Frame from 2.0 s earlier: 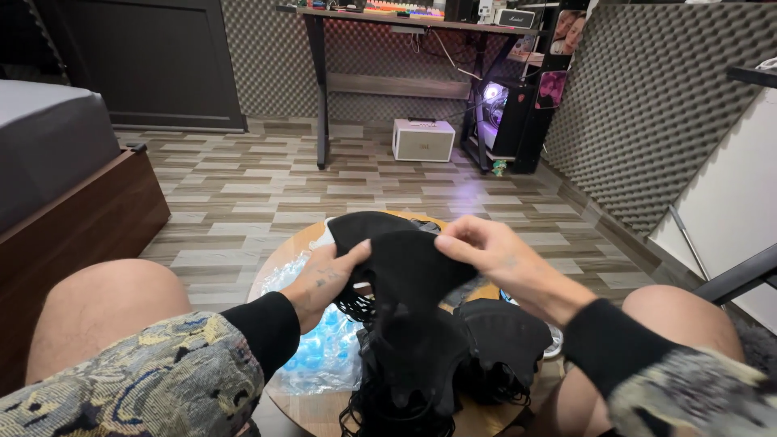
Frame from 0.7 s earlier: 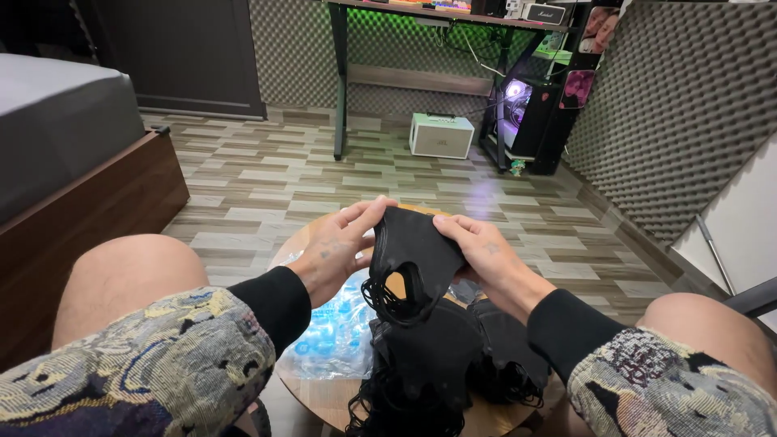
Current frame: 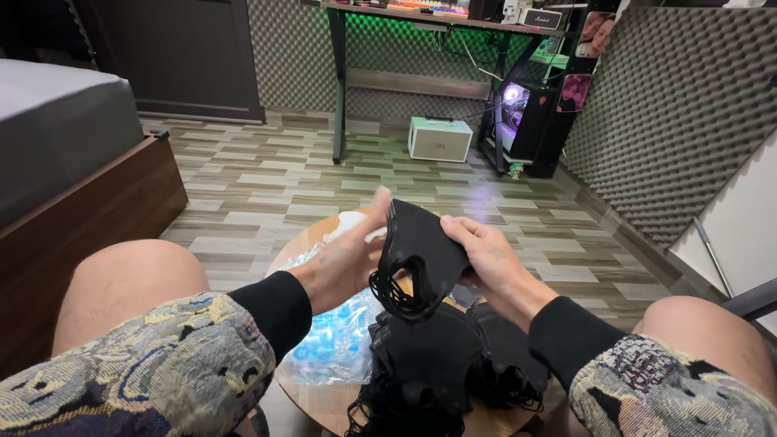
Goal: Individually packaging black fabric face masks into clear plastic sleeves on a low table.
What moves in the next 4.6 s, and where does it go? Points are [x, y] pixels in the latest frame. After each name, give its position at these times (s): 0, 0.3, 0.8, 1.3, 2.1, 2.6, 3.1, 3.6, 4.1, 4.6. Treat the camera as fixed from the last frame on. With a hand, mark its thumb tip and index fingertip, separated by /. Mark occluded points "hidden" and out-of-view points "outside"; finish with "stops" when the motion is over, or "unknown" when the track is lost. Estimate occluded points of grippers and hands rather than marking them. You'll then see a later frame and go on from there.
stack of black face masks: [419, 252] [406, 247] [384, 241] [382, 239] [407, 258] [411, 255] [424, 255] [422, 257] [400, 236] [381, 235]
black face mask: hidden [423, 339] [423, 339] [446, 317] [414, 249] [416, 249] hidden hidden hidden hidden
left hand: [388, 186]/[408, 214] [401, 239]/[397, 249] [375, 234]/[384, 239] [374, 233]/[381, 240] [418, 245]/[412, 259] [411, 230]/[412, 245] [393, 201]/[395, 200] [389, 203]/[399, 209] [396, 230]/[388, 241] [372, 229]/[377, 235]
right hand: [443, 218]/[434, 229] [464, 214]/[447, 236] [441, 344]/[451, 309] [469, 287]/[465, 286] [431, 227]/[440, 228] [436, 216]/[441, 215] [446, 224]/[436, 236] [441, 227]/[433, 248] [457, 220]/[449, 232] [440, 355]/[445, 315]

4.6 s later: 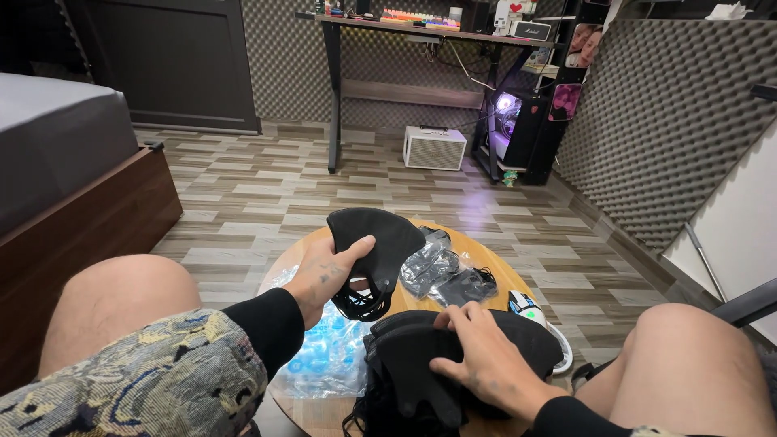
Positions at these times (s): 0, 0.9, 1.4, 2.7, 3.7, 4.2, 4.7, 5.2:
stack of black face masks: [375, 248] [374, 249] [397, 269] [412, 265] [415, 255] [479, 252] [470, 262] [460, 264]
black face mask: [416, 352] [470, 283] [412, 261] hidden hidden hidden hidden hidden
left hand: [367, 242]/[372, 248] [373, 234]/[371, 246] [406, 251]/[400, 267] [380, 208]/[387, 209] [404, 249]/[393, 249] [285, 333]/[268, 332] [293, 350]/[275, 357] [322, 298]/[314, 317]
right hand: [436, 368]/[440, 326] [487, 256]/[486, 252] [432, 246]/[445, 243] [437, 237]/[428, 262] [414, 239]/[423, 247] [499, 236]/[488, 245] [489, 248]/[478, 257] [480, 250]/[466, 258]

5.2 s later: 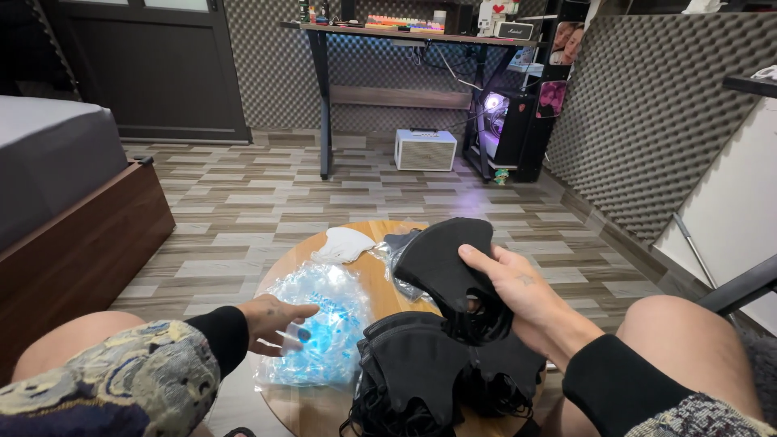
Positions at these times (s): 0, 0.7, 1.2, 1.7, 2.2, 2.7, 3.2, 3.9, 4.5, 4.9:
stack of black face masks: [449, 267] [445, 271] [456, 201] [455, 202] [450, 206] [441, 232] [417, 291] [444, 226] [421, 242] [374, 216]
clear plastic sleeve: [316, 325] [312, 317] [341, 247] [360, 248] [364, 250] [391, 284] [396, 293] [433, 221] [427, 237] [372, 209]
left hand: [316, 308]/[308, 328] [318, 290]/[322, 285] [365, 236]/[360, 230] [388, 241]/[386, 232] [396, 243]/[395, 222] [410, 243]/[407, 213] [432, 260]/[430, 217] [393, 180]/[365, 190] [422, 232]/[407, 227] [380, 203]/[364, 208]
right hand: [467, 253]/[455, 262] [454, 253]/[454, 252] [464, 189]/[467, 176] [462, 188]/[462, 171] [456, 193]/[456, 166] [437, 220]/[437, 199] [428, 267]/[429, 259] [474, 217]/[473, 221] [435, 220]/[436, 231] [505, 214]/[512, 227]

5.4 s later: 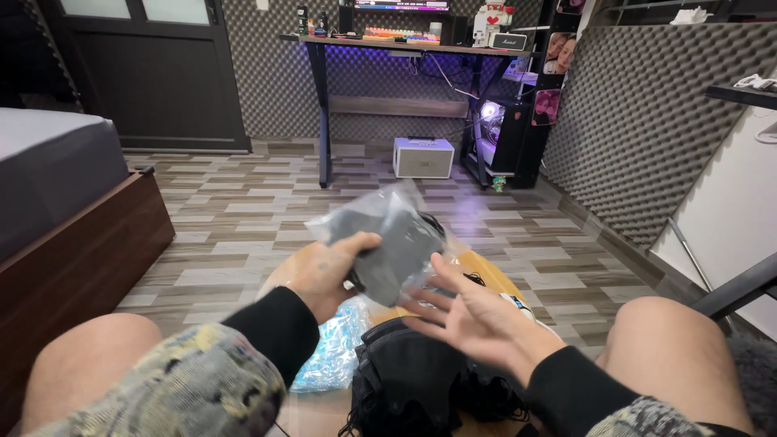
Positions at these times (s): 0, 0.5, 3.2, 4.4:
stack of black face masks: [388, 249] [407, 285] hidden hidden
clear plastic sleeve: [382, 243] [407, 274] hidden hidden
left hand: [368, 237]/[370, 242] [394, 254]/[381, 260] [300, 295]/[281, 310] [380, 289]/[371, 300]
right hand: [439, 259]/[419, 278] [440, 247]/[436, 252] unknown

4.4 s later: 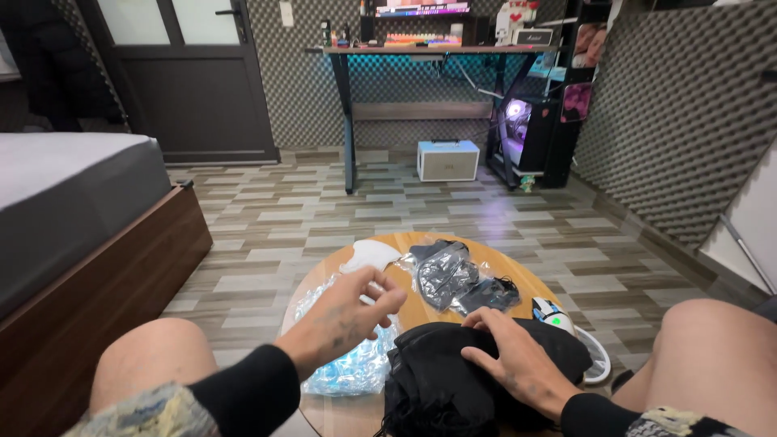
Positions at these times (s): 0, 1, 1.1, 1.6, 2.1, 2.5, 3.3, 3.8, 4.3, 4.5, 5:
black face mask: [444, 362] [423, 287] [404, 278] [381, 273] [385, 274] [383, 275] [395, 274] [435, 296] [435, 297] [436, 295] [412, 279]
black face mask: hidden hidden hidden [444, 359] [448, 353] [498, 321] [429, 298] [437, 299] [436, 297] [436, 295] [414, 279]
left hand: [403, 294]/[394, 305] [405, 268]/[420, 279] [384, 262]/[401, 271] [363, 266]/[381, 273] [367, 271]/[384, 274] [364, 272]/[379, 276] [394, 253]/[423, 288] [396, 251]/[419, 262] [389, 247]/[409, 259] [398, 248]/[426, 261] [390, 268]/[415, 282]
right hand: [469, 356]/[468, 328] [449, 250]/[437, 253] [460, 256]/[451, 263] [461, 374]/[463, 329] [474, 332]/[475, 319] [510, 293]/[504, 289] [438, 265]/[439, 259] [455, 264]/[442, 270] [454, 263]/[442, 276] [458, 260]/[446, 270] [474, 283]/[466, 300]

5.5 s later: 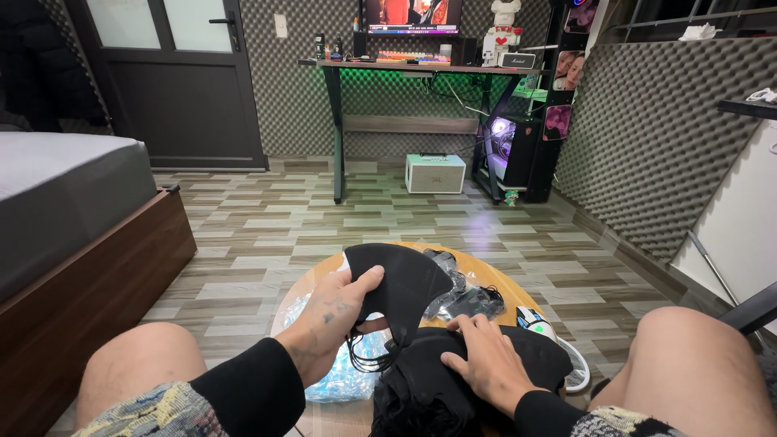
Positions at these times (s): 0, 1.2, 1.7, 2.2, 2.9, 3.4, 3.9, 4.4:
black face mask: [397, 283] [395, 289] [394, 289] [381, 286] [391, 285] [405, 297] [423, 315] [419, 311]
black face mask: [398, 283] [396, 289] [395, 289] [382, 286] hidden hidden hidden hidden
black face mask: [431, 362] [431, 362] [448, 351] [502, 318] [423, 318] [420, 309] stops
left hand: [374, 272]/[395, 283] [372, 277]/[391, 287] [371, 278]/[390, 288] [359, 277]/[375, 288] [401, 291]/[412, 320] [388, 279]/[415, 295] [381, 259]/[401, 266] [409, 299]/[423, 312]
right hand: [450, 359]/[454, 330] [448, 368]/[451, 338] [460, 335]/[460, 330] [512, 287]/[496, 287] [423, 284]/[428, 279] [433, 269]/[428, 271] [438, 272]/[424, 291] [437, 268]/[427, 282]

